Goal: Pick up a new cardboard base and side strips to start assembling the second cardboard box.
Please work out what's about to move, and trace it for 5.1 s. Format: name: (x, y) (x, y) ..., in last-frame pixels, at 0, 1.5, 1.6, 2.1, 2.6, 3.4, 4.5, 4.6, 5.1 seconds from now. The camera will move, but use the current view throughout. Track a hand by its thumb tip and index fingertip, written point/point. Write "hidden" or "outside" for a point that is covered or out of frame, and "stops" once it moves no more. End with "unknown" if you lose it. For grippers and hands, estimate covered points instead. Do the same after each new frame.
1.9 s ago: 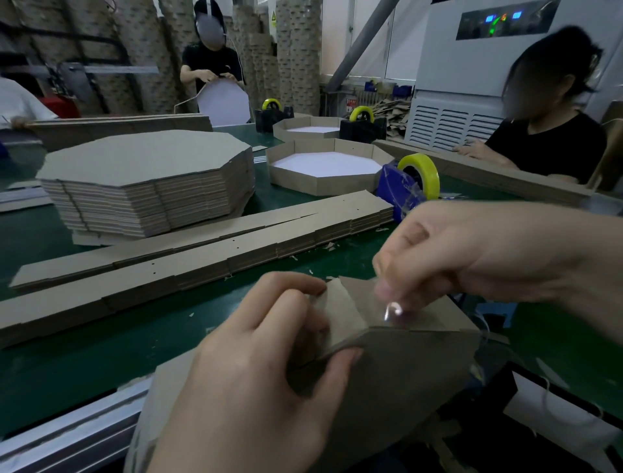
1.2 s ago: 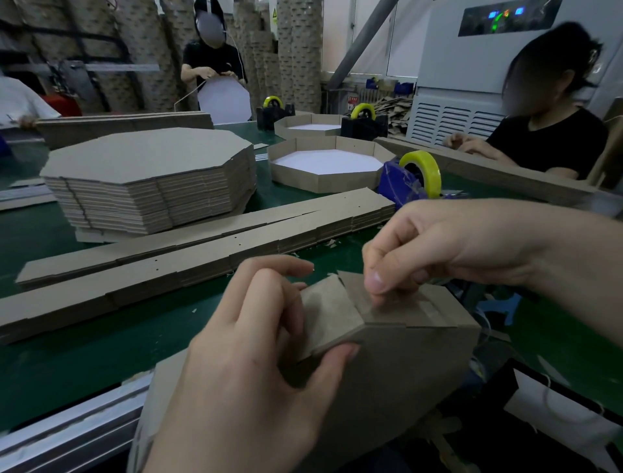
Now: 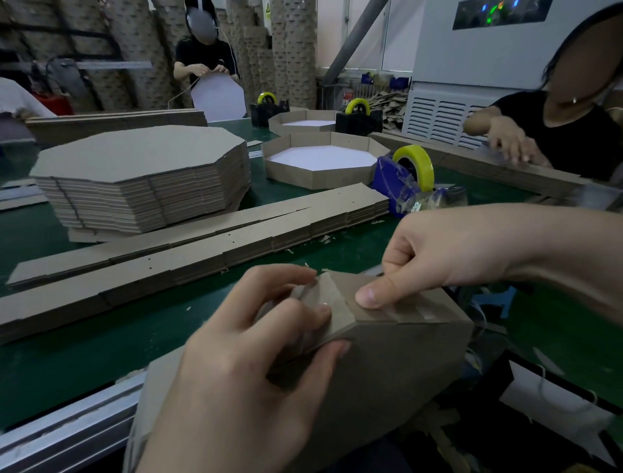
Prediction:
octagonal cardboard box: (326, 385) (351, 355) (352, 354) (342, 357) (332, 361) (336, 378) (342, 393) (342, 398) (352, 397)
clear tape strip: hidden (450, 189) (456, 185) (477, 225) (329, 285) (334, 285) hidden hidden hidden
left hand: (359, 345)/(336, 316) (363, 322)/(354, 265) (359, 321)/(354, 265) (364, 322)/(334, 284) (365, 334)/(300, 236) (359, 336)/(341, 283) (384, 347)/(361, 297) (376, 353)/(362, 292) (346, 374)/(353, 279)
right hand: (360, 307)/(414, 305) (457, 179)/(460, 178) (469, 189)/(479, 190) (482, 211)/(488, 224) (339, 264)/(352, 272) (337, 277)/(374, 295) (435, 271)/(407, 299) (451, 270)/(425, 299) (437, 268)/(407, 281)

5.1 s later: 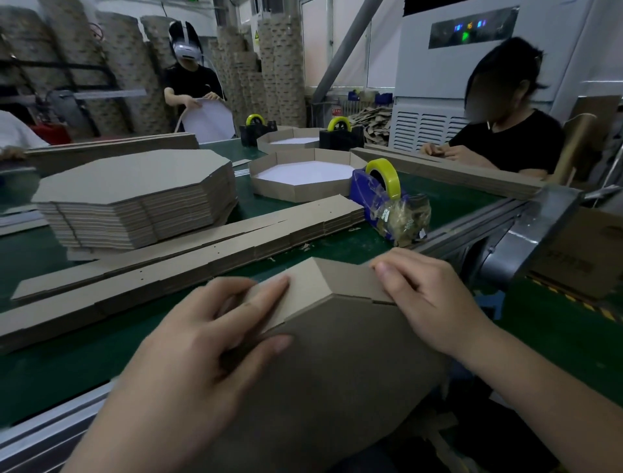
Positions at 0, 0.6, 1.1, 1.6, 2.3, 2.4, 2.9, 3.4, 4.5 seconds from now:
octagonal cardboard box: (307, 371) (295, 380) (300, 357) (285, 343) (285, 338) (284, 337) (282, 339) (284, 340) (285, 351)
clear tape strip: hidden hidden hidden hidden hidden (404, 182) (404, 183) (416, 185) (326, 286)
left hand: (290, 343)/(300, 271) (320, 329)/(327, 301) (312, 309)/(327, 292) (310, 289)/(320, 280) (312, 291)/(321, 281) (311, 290)/(321, 281) (311, 293)/(321, 283) (307, 291)/(317, 282) (314, 326)/(319, 297)
right hand: (380, 262)/(365, 276) (358, 279)/(343, 293) (339, 256)/(331, 276) (419, 174)/(418, 188) (404, 189)/(414, 191) (404, 187)/(416, 188) (410, 189)/(416, 189) (423, 187)/(423, 187) (316, 313)/(322, 317)

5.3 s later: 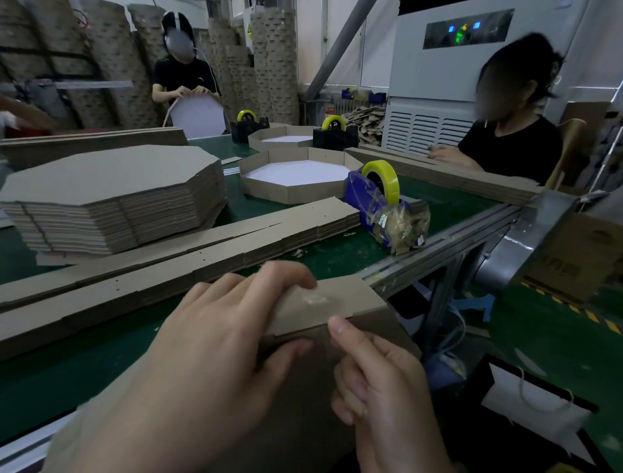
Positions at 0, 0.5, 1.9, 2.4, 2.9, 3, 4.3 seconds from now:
octagonal cardboard box: (277, 388) (274, 391) (299, 384) (284, 382) (285, 380) (282, 382) (272, 367)
clear tape strip: (319, 306) (321, 322) hidden hidden hidden hidden hidden
left hand: (313, 350)/(316, 290) (333, 309)/(330, 315) unknown
right hand: (326, 330)/(328, 356) (319, 357)/(295, 357) (387, 286)/(374, 288) (350, 288)/(343, 281) (355, 287)/(350, 280) (355, 288)/(347, 283) (407, 195)/(410, 205)

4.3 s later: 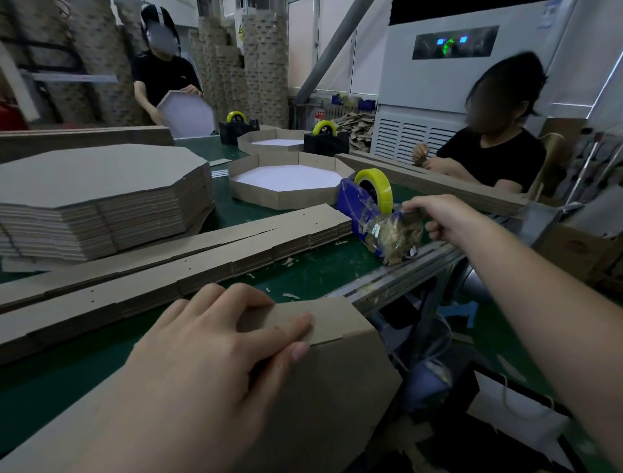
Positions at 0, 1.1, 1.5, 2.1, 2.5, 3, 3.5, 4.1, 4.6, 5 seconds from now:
octagonal cardboard box: (263, 395) (263, 406) (249, 418) (251, 423) (241, 434) (239, 435) (223, 437) (224, 436) (255, 414) (260, 421)
clear tape strip: (399, 210) (386, 233) (305, 332) (306, 342) (294, 347) (298, 339) hidden hidden hidden hidden
left hand: (300, 342)/(313, 327) (303, 344)/(306, 333) (282, 367)/(288, 333) (290, 370)/(309, 321) (280, 368)/(325, 309) (301, 333)/(290, 324) (286, 340)/(273, 342) (246, 366)/(227, 310) (242, 369)/(210, 282) (265, 367)/(266, 287)
right hand: (400, 205)/(402, 214) (390, 236)/(392, 239) (313, 347)/(294, 354) (312, 352)/(293, 373) (291, 382)/(282, 390) (286, 378)/(284, 406) (323, 335)/(320, 359) (353, 318)/(324, 293) (387, 304)/(355, 282) (360, 309)/(332, 285)

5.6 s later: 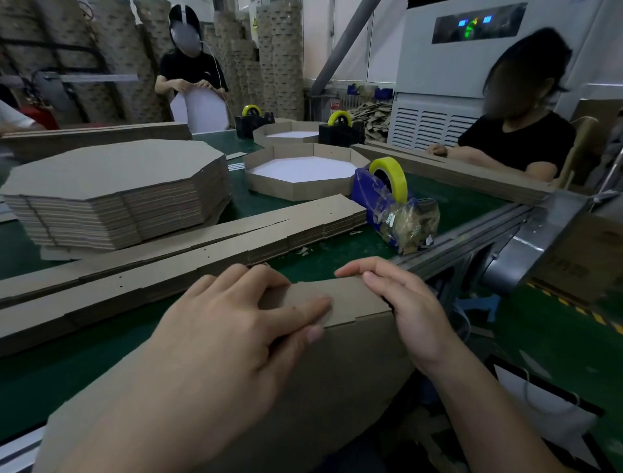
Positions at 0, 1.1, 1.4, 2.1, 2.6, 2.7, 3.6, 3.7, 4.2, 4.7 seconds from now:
octagonal cardboard box: (280, 385) (283, 363) (283, 362) (285, 361) (282, 375) (282, 377) (278, 386) (277, 388) (274, 383) (279, 382)
clear tape strip: hidden (409, 200) (414, 185) (428, 226) (398, 229) (375, 233) (331, 318) (333, 317) (329, 331) hidden
left hand: (315, 324)/(327, 307) (317, 317)/(330, 298) (317, 315)/(329, 298) (318, 317)/(330, 299) (337, 310)/(342, 295) (339, 302)/(340, 283) (323, 330)/(342, 308) (336, 311)/(357, 287) (338, 315)/(319, 320) (317, 351)/(297, 295)
right hand: (363, 274)/(338, 279) (414, 200)/(422, 201) (417, 190)/(422, 192) (436, 221)/(433, 225) (404, 239)/(406, 239) (376, 258)/(385, 262) (335, 350)/(317, 350) (335, 350)/(315, 346) (321, 357)/(318, 382) (354, 272)/(335, 273)

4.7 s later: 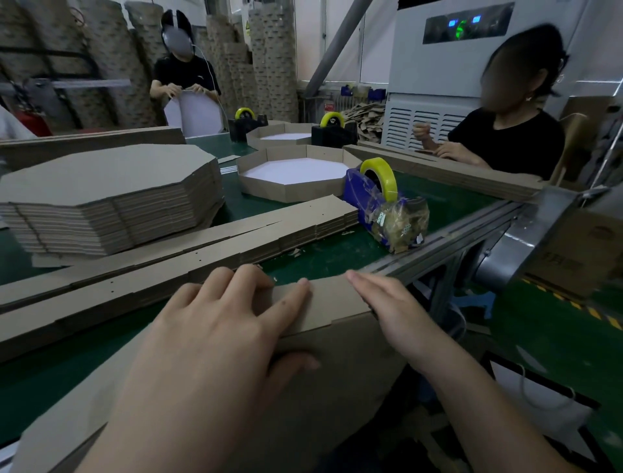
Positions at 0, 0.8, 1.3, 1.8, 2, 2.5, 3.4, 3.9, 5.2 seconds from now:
octagonal cardboard box: (268, 382) (272, 369) (281, 361) (285, 352) (284, 358) (282, 356) (274, 356) (273, 357) (260, 365)
clear tape strip: hidden hidden hidden hidden (402, 198) (414, 192) (341, 232) (322, 285) (317, 293)
left hand: (303, 351)/(285, 297) (316, 324)/(306, 290) unknown
right hand: (342, 272)/(324, 273) (318, 260)/(319, 253) (320, 264)/(314, 292) (406, 186)/(405, 203) (407, 195)/(406, 200) (425, 200)/(430, 205) (365, 240)/(369, 247) (345, 284)/(350, 289) (327, 291)/(297, 273)

